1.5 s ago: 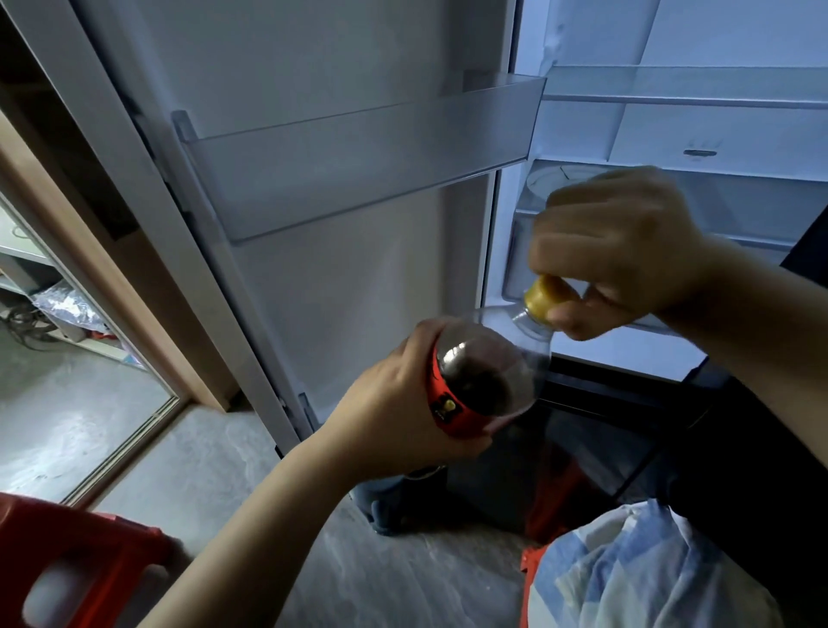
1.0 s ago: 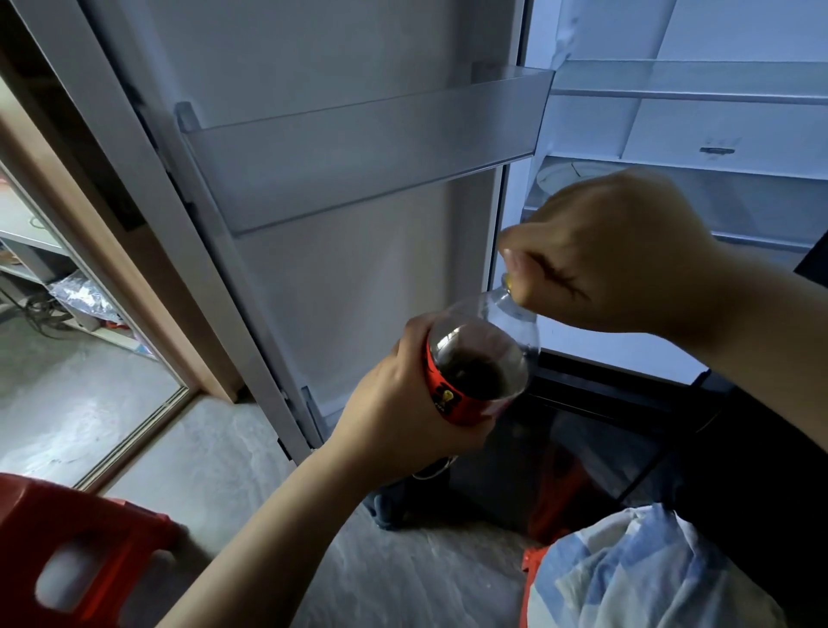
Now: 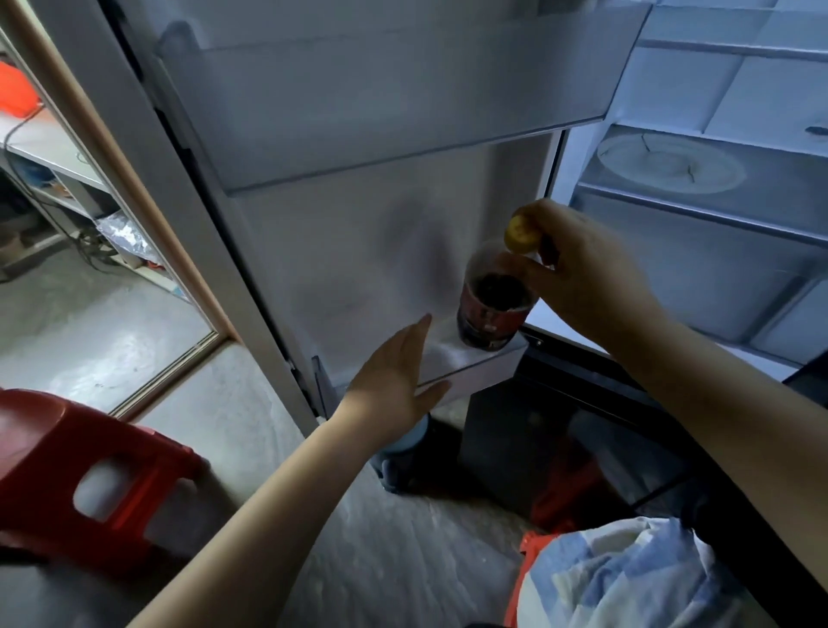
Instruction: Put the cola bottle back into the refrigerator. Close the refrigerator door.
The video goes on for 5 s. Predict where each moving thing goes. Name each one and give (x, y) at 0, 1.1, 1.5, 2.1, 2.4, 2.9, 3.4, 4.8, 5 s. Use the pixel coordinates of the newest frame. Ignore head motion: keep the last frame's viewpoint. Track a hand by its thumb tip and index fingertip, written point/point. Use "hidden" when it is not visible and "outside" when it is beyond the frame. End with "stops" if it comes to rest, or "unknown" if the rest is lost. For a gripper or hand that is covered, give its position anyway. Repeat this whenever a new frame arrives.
cola bottle with red label and yellow cap: (498, 293) (473, 304) (471, 304) (389, 358) (389, 358) (389, 358) (389, 358) hidden hidden
black refrigerator door with white lining: (375, 162) (375, 176) (376, 171) (321, 161) (272, 133) (221, 78) (266, 103) outside outside
left hand: (449, 377)/(428, 309) (441, 422)/(431, 364) (437, 422)/(431, 365) (328, 394)/(333, 341) (213, 326)/(153, 226) (246, 352)/(167, 241) (281, 398)/(265, 316) outside outside
right hand: (505, 256)/(514, 229) (468, 254)/(494, 244) (468, 253)/(492, 249) (389, 290)/(381, 235) (179, 246)/(112, 162) (154, 172)/(96, 96) (404, 268)/(261, 177) outside outside

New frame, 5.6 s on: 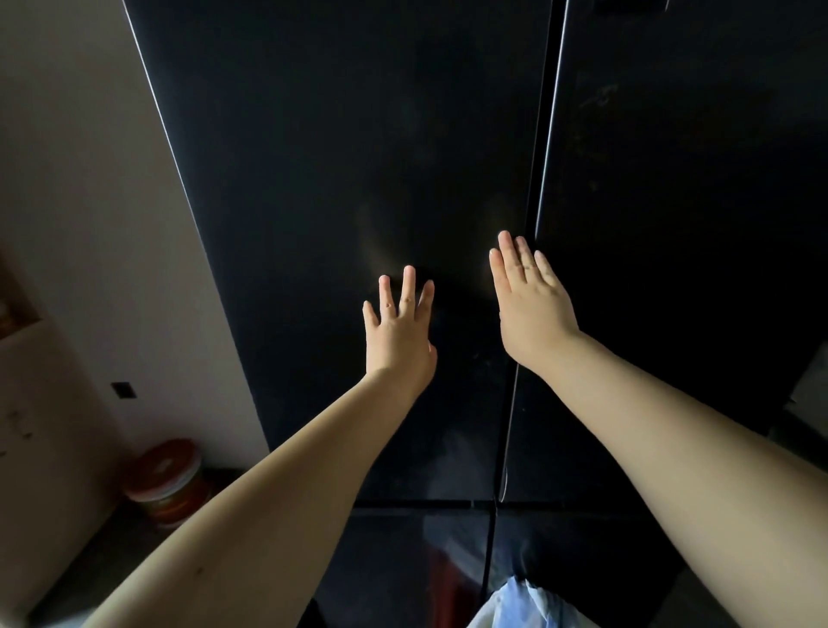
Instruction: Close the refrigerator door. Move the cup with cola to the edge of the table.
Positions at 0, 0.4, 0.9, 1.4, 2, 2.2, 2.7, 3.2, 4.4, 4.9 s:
black refrigerator door with white lining: (369, 227) (370, 266) (370, 266) (370, 266) hidden hidden hidden hidden hidden hidden
left hand: (428, 335)/(424, 276) (401, 367)/(386, 316) (109, 545)/(91, 480) unknown
right hand: (511, 307)/(501, 240) (465, 338)/(474, 291) (192, 519)/(212, 428) unknown

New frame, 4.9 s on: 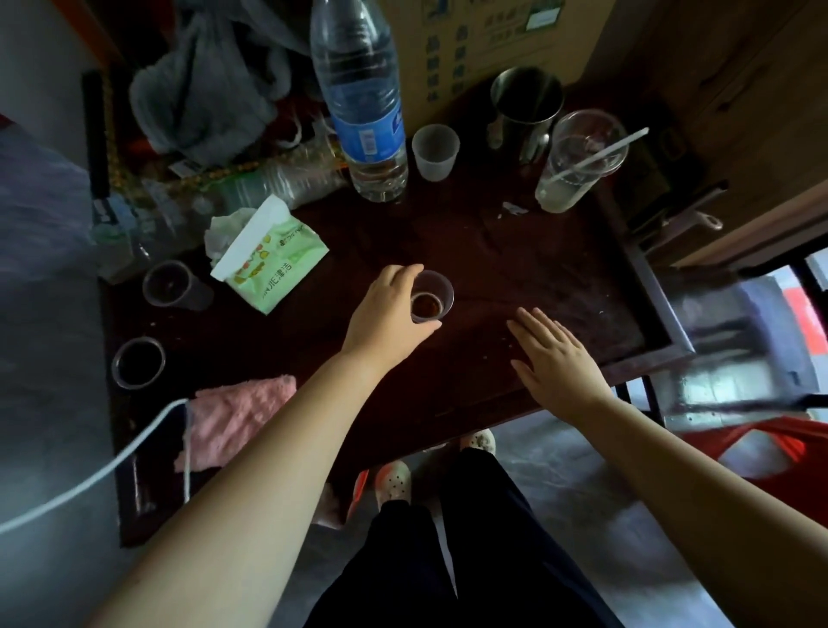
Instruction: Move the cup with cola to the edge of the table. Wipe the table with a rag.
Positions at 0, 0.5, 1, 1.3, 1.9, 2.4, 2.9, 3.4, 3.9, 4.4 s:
small clear plastic cup with a little cola: (431, 297) (522, 262) (573, 242) stops
pink rag: (237, 421) (237, 421) (237, 421) (237, 421) (237, 421) (240, 420) (245, 414) (313, 419) (382, 398) (381, 384)
left hand: (438, 319)/(418, 261) (532, 286)/(517, 225) (581, 263)/(571, 206) (579, 265)/(568, 210) (456, 314)/(431, 260) (274, 450)/(262, 409) (237, 457)/(242, 419) (286, 459)/(298, 430) (370, 453)/(364, 400) (370, 434)/(360, 380)
right hand: (512, 359)/(512, 318) (567, 346)/(574, 305) (565, 346)/(574, 304) (566, 348)/(575, 304) (524, 379)/(528, 333) (333, 483)/(320, 431) (282, 465)/(260, 420) (348, 452)/(330, 416) (394, 434)/(389, 387) (384, 414)/(393, 367)

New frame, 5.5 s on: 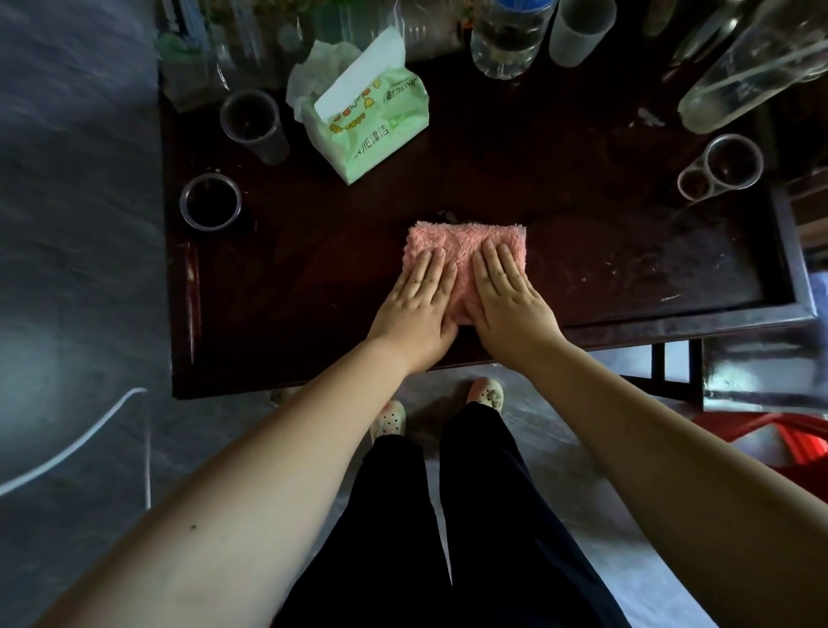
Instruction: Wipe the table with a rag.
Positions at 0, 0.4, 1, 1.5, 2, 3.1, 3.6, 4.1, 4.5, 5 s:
pink rag: (464, 271) (463, 277) (464, 238) (466, 227) (466, 271) (489, 202) (488, 265) (497, 216) (501, 191) (505, 193)
left hand: (453, 312)/(449, 257) (448, 319)/(448, 265) (455, 273)/(451, 222) (465, 271)/(450, 210) (451, 309)/(449, 252) (504, 239)/(498, 187) (500, 304)/(484, 261) (524, 235)/(500, 185) (530, 218)/(505, 173) (537, 219)/(513, 167)
right hand: (469, 295)/(481, 249) (468, 312)/(482, 263) (465, 267)/(484, 218) (463, 254)/(480, 205) (481, 306)/(487, 251) (557, 293)/(591, 248) stops

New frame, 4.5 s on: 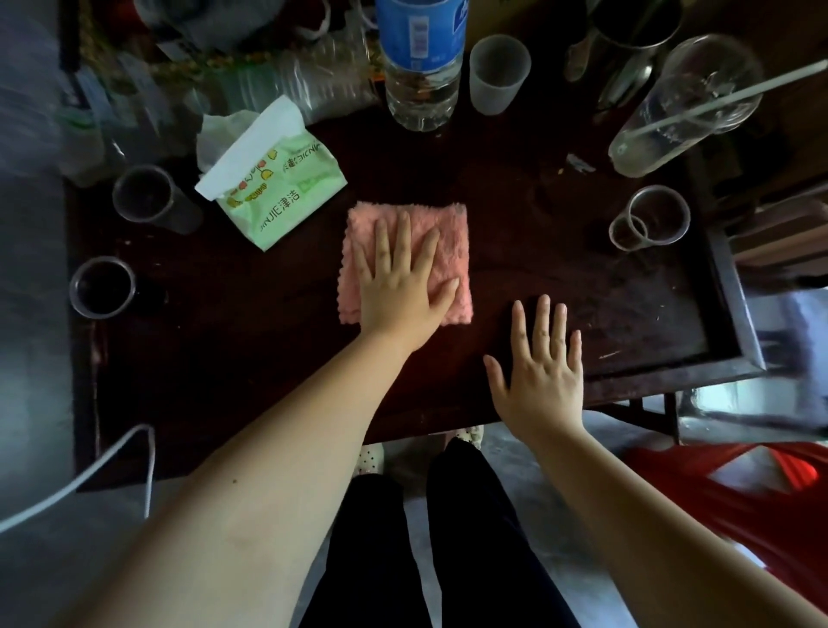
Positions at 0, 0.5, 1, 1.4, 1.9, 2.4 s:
pink rag: (405, 263) (412, 267) (389, 306) (370, 338) (365, 335) (250, 358)
left hand: (455, 278)/(429, 229) (463, 278)/(437, 223) (438, 326)/(413, 268) (402, 368)/(378, 300) (357, 370)/(336, 315) (241, 396)/(211, 348)
right hand: (489, 355)/(523, 306) (492, 355)/(524, 307) (494, 355)/(523, 304) (423, 363)/(429, 305) (406, 359)/(406, 309) (292, 375)/(281, 319)

